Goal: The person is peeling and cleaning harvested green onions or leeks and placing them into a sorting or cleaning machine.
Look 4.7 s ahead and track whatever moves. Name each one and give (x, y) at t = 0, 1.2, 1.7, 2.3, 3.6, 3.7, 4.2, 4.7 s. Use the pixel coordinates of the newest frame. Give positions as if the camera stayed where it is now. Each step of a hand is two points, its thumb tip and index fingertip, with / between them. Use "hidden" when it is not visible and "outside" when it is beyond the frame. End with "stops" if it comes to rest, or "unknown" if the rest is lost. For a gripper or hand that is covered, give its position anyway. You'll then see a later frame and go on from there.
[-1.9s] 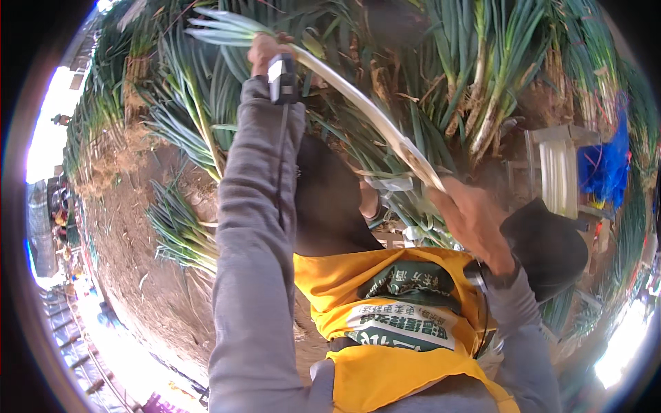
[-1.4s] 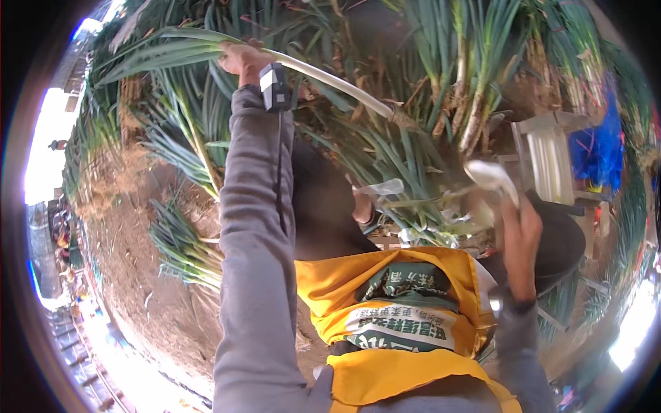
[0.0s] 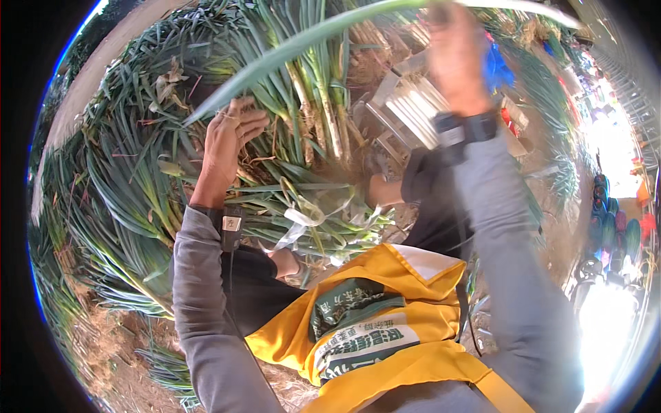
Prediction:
long green onion: hidden (228, 160) (228, 160) (229, 156) (239, 135) (234, 136) (208, 159) (214, 169)
left hand: (235, 102)/(252, 100) (318, 227)/(328, 197) (298, 228)/(310, 202) (273, 225)/(279, 197) (187, 129)/(205, 121) (177, 120)/(194, 109) (148, 119)/(168, 106) (155, 123)/(171, 115)
right hand: (436, 8)/(439, 3) (465, 126)/(460, 122) (286, 117)/(289, 114) (254, 177)/(260, 170) (346, 194)/(327, 176) (332, 201)/(320, 181) (193, 152)/(201, 137) (212, 174)/(220, 160)

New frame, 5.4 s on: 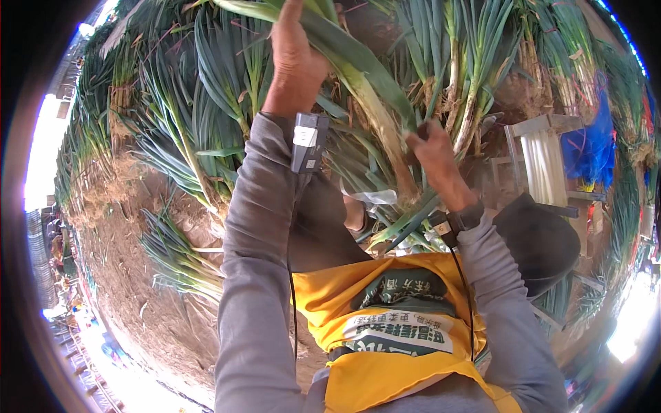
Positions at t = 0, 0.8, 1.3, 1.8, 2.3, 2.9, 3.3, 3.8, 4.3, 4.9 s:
long green onion: (351, 77) (349, 42) (370, 71) (341, 65) (315, 64) (306, 59) (298, 59) (298, 44) (294, 61) (303, 51)
left hand: outside (331, 3)/outside (340, 9)/(356, 5) (329, 1)/outside outside (240, 3)/(257, 2) (235, 15)/(253, 14) (226, 4)/outside (222, 18)/(240, 17) (245, 14)/(256, 12)
right hand: (408, 139)/(413, 136) (353, 61)/(364, 36) (358, 42)/(361, 24) (408, 104)/(405, 95) (420, 212)/(426, 203) (397, 143)/(386, 148) (446, 193)/(440, 188) (447, 174)/(448, 167) (404, 163)/(400, 144) (485, 232)/(490, 218)

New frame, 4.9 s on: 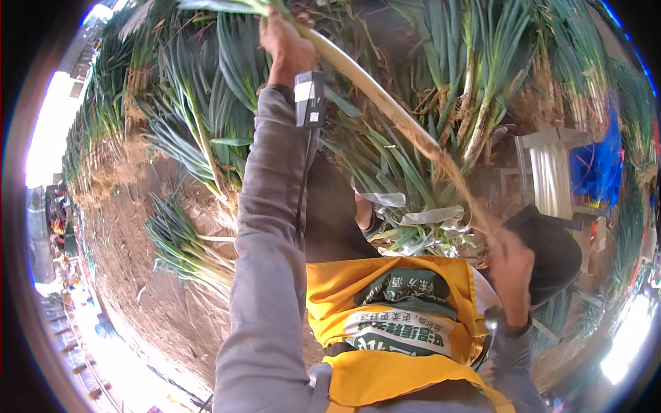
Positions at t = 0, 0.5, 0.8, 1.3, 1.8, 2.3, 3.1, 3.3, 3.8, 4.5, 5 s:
long green onion: (325, 49) (355, 49) (382, 54) (372, 60) (363, 66) (328, 57) (321, 45) (316, 47) (314, 45) (313, 52) (314, 61)
left hand: (272, 8)/(283, 7) outside outside outside outside outside outside outside (246, 3)/(250, 2) outside outside
right hand: (491, 236)/(496, 222) (441, 151)/(441, 141) (389, 51)/(393, 36) (436, 104)/(432, 97) (417, 183)/(418, 182) (430, 204)/(430, 195) (419, 141)/(420, 129) (403, 134)/(406, 123) (404, 133)/(409, 128) (417, 133)/(412, 141) (439, 170)/(444, 167)

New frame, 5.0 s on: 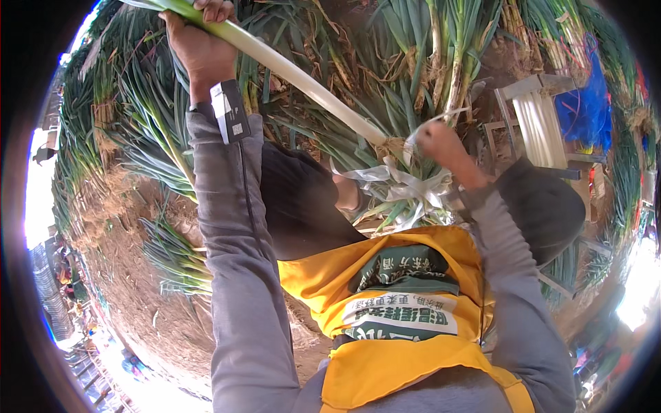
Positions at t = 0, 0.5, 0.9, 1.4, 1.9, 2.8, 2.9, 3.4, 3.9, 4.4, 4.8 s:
long green onion: (258, 50) (261, 44) (263, 40) (337, 15) (636, 88) (563, 175) (565, 177) hidden hidden hidden hidden
long green onion: hidden hidden hidden hidden hidden hidden hidden hidden (338, 57) (338, 57) (341, 44)
left hand: (157, 15)/outside (170, 22)/(195, 18) (180, 14)/(189, 11) (294, 7)/(298, 5) (367, 2)/(383, 11) (414, 43)/(415, 50) (426, 48)/(426, 56) (428, 30)/(428, 36) outside (227, 24)/(248, 15) (236, 16)/(260, 9)
right hand: (417, 135)/(422, 132) (383, 122)/(384, 111) (382, 135)/(384, 134) (401, 30)/(391, 19) (625, 78)/(621, 81) (531, 201)/(536, 201) (532, 203)/(538, 203) (542, 196)/(544, 193) (532, 53)/(527, 50) (354, 95)/(360, 95) (371, 87)/(382, 87)

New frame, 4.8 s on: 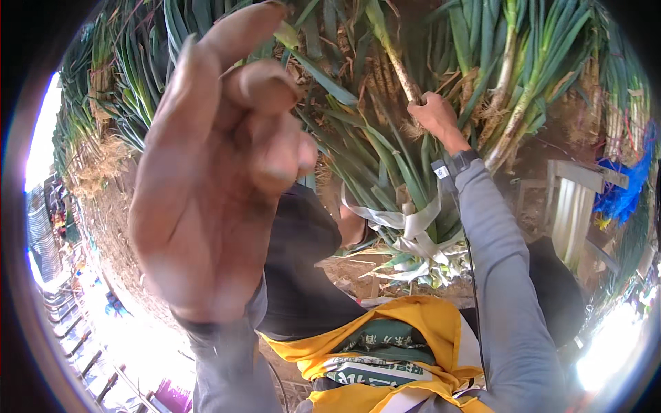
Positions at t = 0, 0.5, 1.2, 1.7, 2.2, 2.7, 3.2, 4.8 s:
long green onion: (390, 50) (403, 133) (471, 306) (449, 177) (374, 115) (436, 197) (433, 154) (377, 84)
left hand: (163, 74)/(240, 19) (278, 5)/outside outside outside outside outside outside outside
right hand: (412, 106)/(424, 107) (426, 181)/(427, 179) (477, 342)/(491, 297) (470, 125)/(474, 96) (434, 224)/(438, 218) (449, 114)/(468, 57) (476, 179)/(471, 162) (444, 230)/(443, 222)

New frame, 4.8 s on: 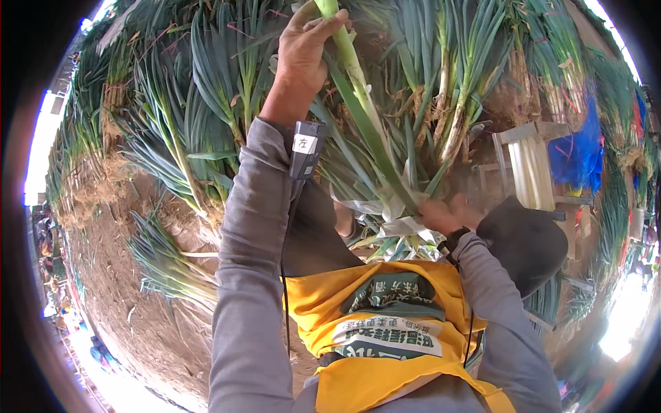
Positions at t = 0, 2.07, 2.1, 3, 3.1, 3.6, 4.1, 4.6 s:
long green onion: (351, 64) (336, 77) (335, 77) (318, 78) (315, 81) (294, 76) (282, 76) (277, 80)
left hand: (342, 18)/(336, 2) outside outside outside outside outside/(247, 7) (210, 17)/(225, 15) (199, 31)/(222, 37)
right hand: (420, 209)/(418, 204) (392, 177)/(392, 172) (394, 185)/(395, 181) (367, 120)/(361, 116) (389, 158)/(388, 154) (369, 152)/(362, 136) (415, 182)/(416, 174) (414, 186)/(417, 181)

